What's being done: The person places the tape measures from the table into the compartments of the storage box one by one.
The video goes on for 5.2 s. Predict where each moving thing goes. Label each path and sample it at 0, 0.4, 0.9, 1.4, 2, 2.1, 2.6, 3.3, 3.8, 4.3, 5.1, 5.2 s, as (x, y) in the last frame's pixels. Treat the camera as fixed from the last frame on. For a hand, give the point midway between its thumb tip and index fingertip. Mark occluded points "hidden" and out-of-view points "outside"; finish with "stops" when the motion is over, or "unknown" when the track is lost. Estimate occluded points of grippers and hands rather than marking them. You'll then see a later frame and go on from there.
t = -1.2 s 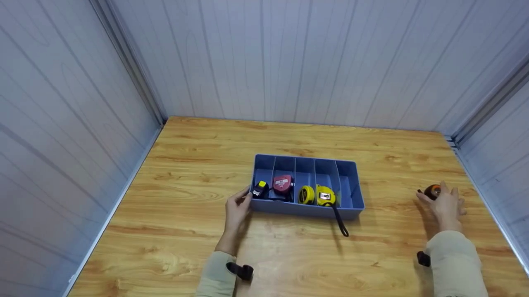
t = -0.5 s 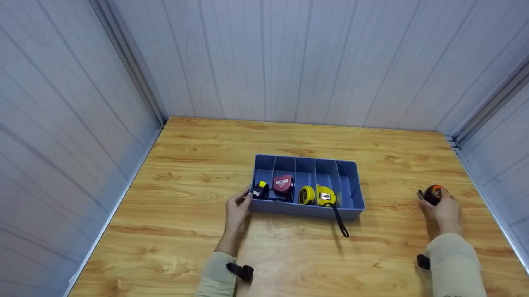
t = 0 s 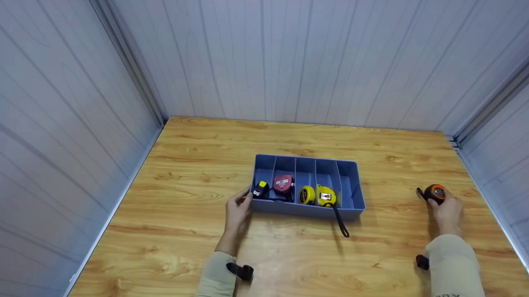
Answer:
black and orange tape measure: (435, 195) (435, 194) (434, 193) (432, 192) (429, 193) (430, 193) (428, 194) (421, 190) (415, 189) (408, 189) (392, 187) (389, 186)
right hand: (435, 193) (434, 194) (431, 188) (424, 185) (423, 187) (423, 188) (422, 189) (414, 184) (408, 183) (400, 183) (385, 182) (381, 181)

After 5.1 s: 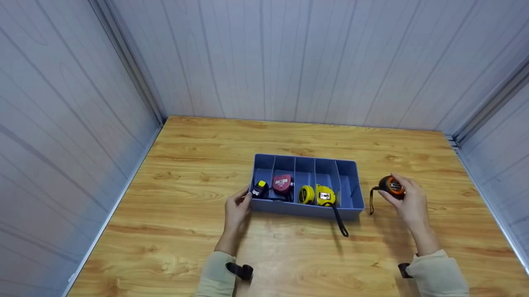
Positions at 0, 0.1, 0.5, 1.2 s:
black and orange tape measure: (392, 186) (388, 186) (378, 184) (365, 183)
right hand: (384, 181) (381, 180) (369, 179) (355, 180)

